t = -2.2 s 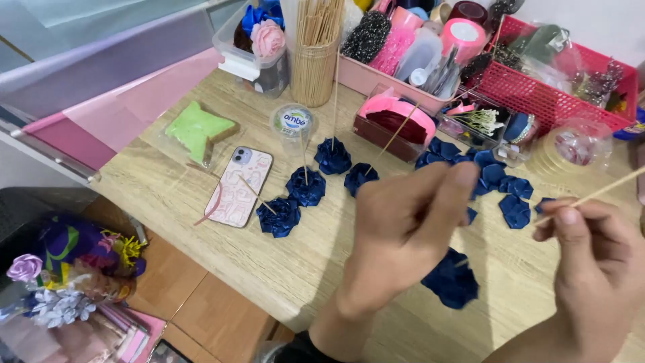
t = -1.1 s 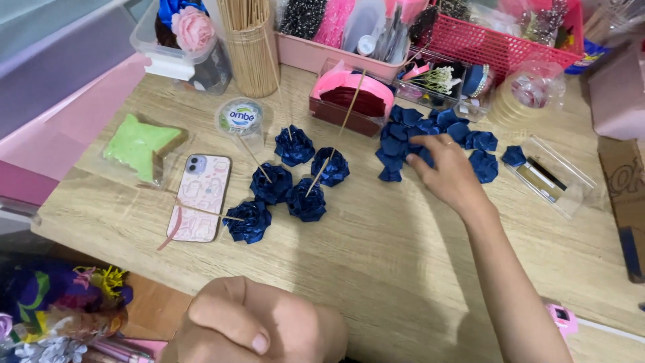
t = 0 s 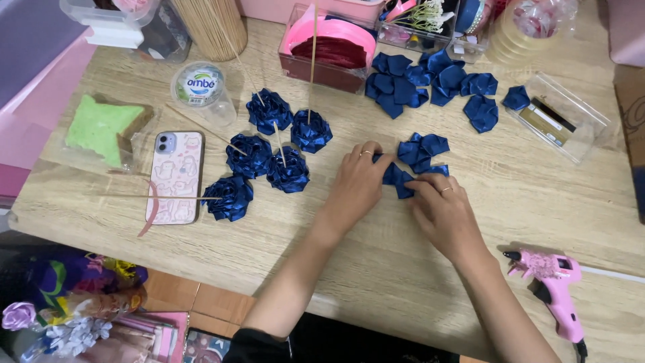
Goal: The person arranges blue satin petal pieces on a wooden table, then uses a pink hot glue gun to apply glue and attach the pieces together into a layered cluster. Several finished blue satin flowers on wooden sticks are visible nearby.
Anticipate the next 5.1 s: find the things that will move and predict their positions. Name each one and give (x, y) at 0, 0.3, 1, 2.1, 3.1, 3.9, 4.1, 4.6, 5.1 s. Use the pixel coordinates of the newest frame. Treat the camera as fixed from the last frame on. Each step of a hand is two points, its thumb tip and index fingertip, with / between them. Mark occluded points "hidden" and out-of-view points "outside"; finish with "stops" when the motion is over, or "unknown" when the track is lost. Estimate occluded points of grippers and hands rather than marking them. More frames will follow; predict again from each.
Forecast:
blue satin petal: hidden (388, 166) (380, 191) (362, 191) (349, 192) stops
blue satin petal: hidden hidden (406, 221) (415, 210) stops
blue satin petal: (435, 171) (435, 171) (435, 171) (435, 171) (447, 211) (452, 225) stops
left hand: (377, 176)/(391, 160) (372, 165)/(391, 137) (368, 185)/(392, 164) (375, 189)/(375, 192) (412, 212)/(425, 212) (386, 166)/(409, 163) (385, 164)/(405, 157) (386, 161)/(404, 153) (411, 172)/(418, 166)
right hand: (414, 201)/(407, 188) (419, 183)/(415, 160) (418, 232)/(413, 209) (403, 189)/(405, 178) (486, 244)/(443, 213) (422, 148)/(419, 146) (434, 151)/(430, 145) (424, 151)/(416, 142) (455, 176)/(451, 184)

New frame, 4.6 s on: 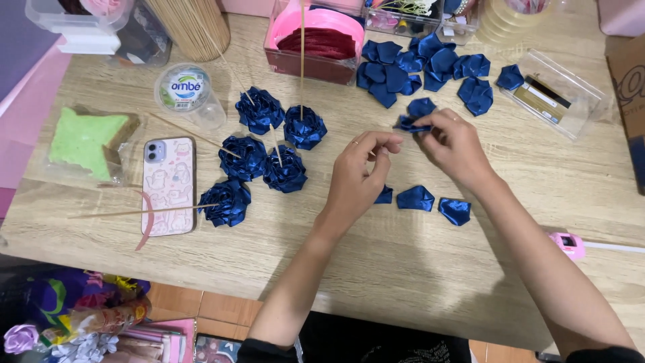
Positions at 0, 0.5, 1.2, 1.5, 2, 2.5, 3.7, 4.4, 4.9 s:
blue satin petal: hidden (444, 155) (496, 201) stops
blue satin petal: hidden hidden (379, 192) (367, 228) (359, 227) stops
blue satin petal: hidden (414, 169) (414, 173) (414, 173) (415, 166) (396, 225) stops
blue satin petal: (420, 107) (420, 107) (420, 107) (420, 107) (420, 107) hidden (433, 245) (424, 240) (424, 240)
blue satin petal: (475, 95) (475, 95) (475, 95) (475, 95) (475, 95) (475, 95) (504, 161) (470, 268) (468, 250)
blue satin petal: hidden hidden hidden hidden hidden hidden (476, 136) (472, 143) (477, 222)
left hand: (385, 152)/(403, 142) (412, 161)/(418, 155) (388, 185)/(398, 190) (352, 220)/(357, 214) (348, 208)/(352, 199) (416, 163)/(407, 150) (423, 210)/(424, 199) (440, 226)/(443, 212) (471, 296)/(477, 257)
right hand: (422, 138)/(414, 130) (456, 162)/(452, 170) (489, 191)/(484, 182) (438, 180)/(432, 169) (428, 176)/(430, 166) (423, 227)/(424, 220) (511, 157)/(515, 153) (478, 152)/(476, 128) (488, 223)/(484, 220)

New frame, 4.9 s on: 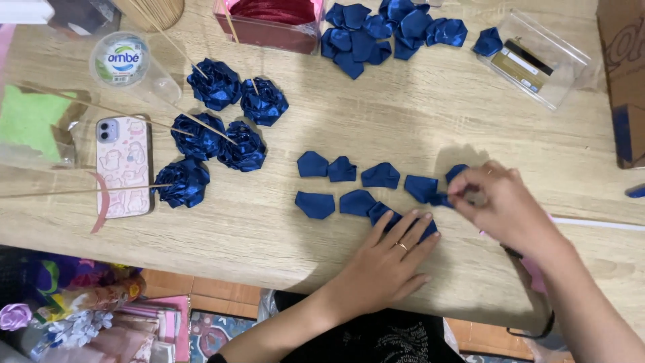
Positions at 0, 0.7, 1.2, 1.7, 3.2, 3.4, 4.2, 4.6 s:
blue satin petal: (427, 228) (407, 251) stops
blue satin petal: (441, 199) (442, 220) stops
blue satin petal: hidden hidden hidden (365, 198) (343, 231) stops
blue satin petal: hidden hidden hidden (321, 211) (291, 237) stops
blue satin petal: hidden hidden hidden hidden hidden hidden (390, 215) (402, 75)
left hand: (429, 274)/(435, 235) (365, 68)/(366, 34) (345, 60)/(353, 48) (349, 201)/(354, 194) (259, 246)/(251, 233) (259, 246)/(253, 233) (267, 246)/(270, 234) (307, 243)/(315, 229)
right hand: (454, 199)/(450, 197) (439, 180)/(439, 179) (447, 180)/(445, 179) (400, 218)/(393, 188) (361, 66)/(357, 54) (373, 69)/(372, 64) (400, 227)/(385, 210) (444, 77)/(443, 63)

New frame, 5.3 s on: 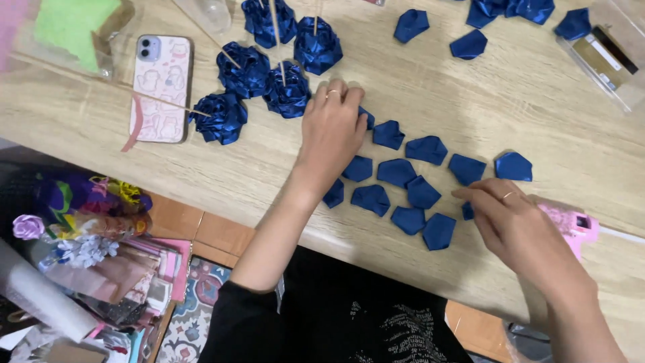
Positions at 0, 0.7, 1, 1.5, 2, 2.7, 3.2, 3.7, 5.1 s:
pink hot glue gun: (571, 225) (571, 225) (571, 225) (571, 225) (558, 232) (600, 232) (495, 207) (477, 196) (581, 157)
blue satin petal: (366, 119) (372, 120) (392, 128) (394, 125) (394, 131) (439, 159) (416, 137) (412, 139) (400, 119)
left hand: (361, 115)/(358, 99) (377, 118)/(384, 90) (393, 133)/(396, 86) (408, 135)/(411, 123) (405, 135)/(412, 126) (451, 167)/(460, 158) (422, 137)/(425, 139) (419, 140)/(423, 144) (402, 125)/(410, 106)
right hand: (478, 210)/(460, 192) (419, 157)/(397, 139) (407, 139)/(411, 99) (408, 137)/(420, 108) (563, 227)/(557, 223) (565, 255)/(580, 238) (475, 223)/(477, 194) (463, 214)/(461, 198) (571, 174)/(591, 165)

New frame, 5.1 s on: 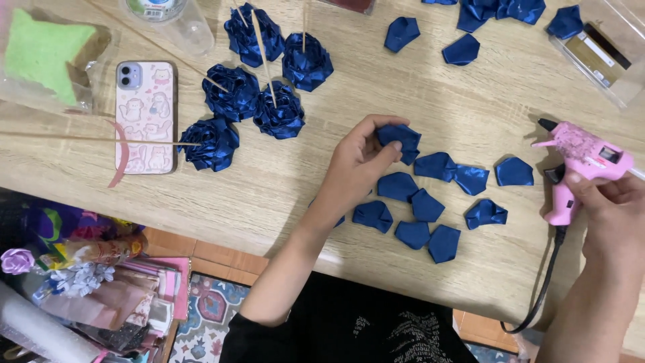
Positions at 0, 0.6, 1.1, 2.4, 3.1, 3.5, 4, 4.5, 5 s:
pink hot glue gun: (582, 159) (565, 160) stops
blue satin petal: (398, 138) (394, 137) (389, 135) (396, 140) (402, 153) (401, 161) (394, 161) (398, 135) (378, 132)
blue satin petal: (409, 155) (409, 155) (404, 153) (447, 167) (434, 157) (433, 160) (427, 160) (432, 152) (412, 143)
left hand: (400, 145)/(407, 124) (395, 143)/(402, 124) (395, 140)/(389, 112) (404, 147)/(399, 148) (418, 166)/(409, 162) (421, 172)/(421, 161) (418, 166)/(417, 165) (418, 162)/(418, 126) (419, 155)/(401, 176)
right hand: (572, 174)/(591, 164) (568, 167)/(607, 162) (405, 152)/(415, 130) (447, 175)/(448, 162) (437, 163)/(442, 160) (432, 166)/(437, 163) (433, 171)/(437, 151) (446, 160)/(448, 156) (536, 167)/(540, 162)

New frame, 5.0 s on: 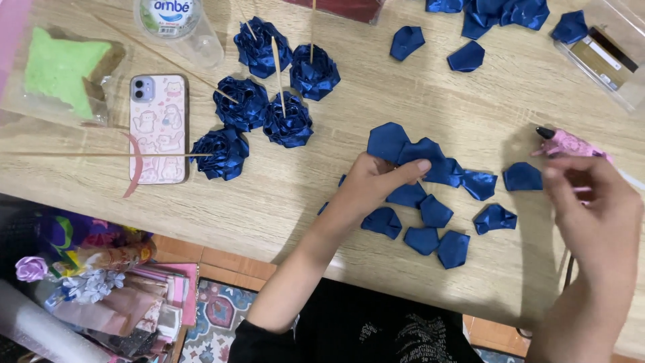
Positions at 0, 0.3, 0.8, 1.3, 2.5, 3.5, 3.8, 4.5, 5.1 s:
pink hot glue gun: (574, 150) (575, 163) (620, 181) (504, 217) (587, 148) (569, 150) stops
blue satin petal: (443, 172) (443, 172) (443, 172) (443, 172) (443, 172) (443, 172) (441, 172) (461, 193) (453, 197)
left hand: (428, 164)/(411, 185) (429, 164)/(416, 179) (430, 164)/(432, 167) (428, 164)/(431, 164) (425, 159)/(427, 162) (422, 159)/(427, 157) (421, 157)/(426, 156) (420, 156)/(421, 160) (422, 161)/(413, 172)
right hand: (545, 174)/(548, 168) (557, 191)/(580, 194) (582, 222)/(586, 196) (479, 230)/(473, 222) (577, 167)/(585, 161) (552, 167)/(552, 165) (445, 178)/(462, 163) (485, 183)/(477, 180) (462, 195)/(468, 184)

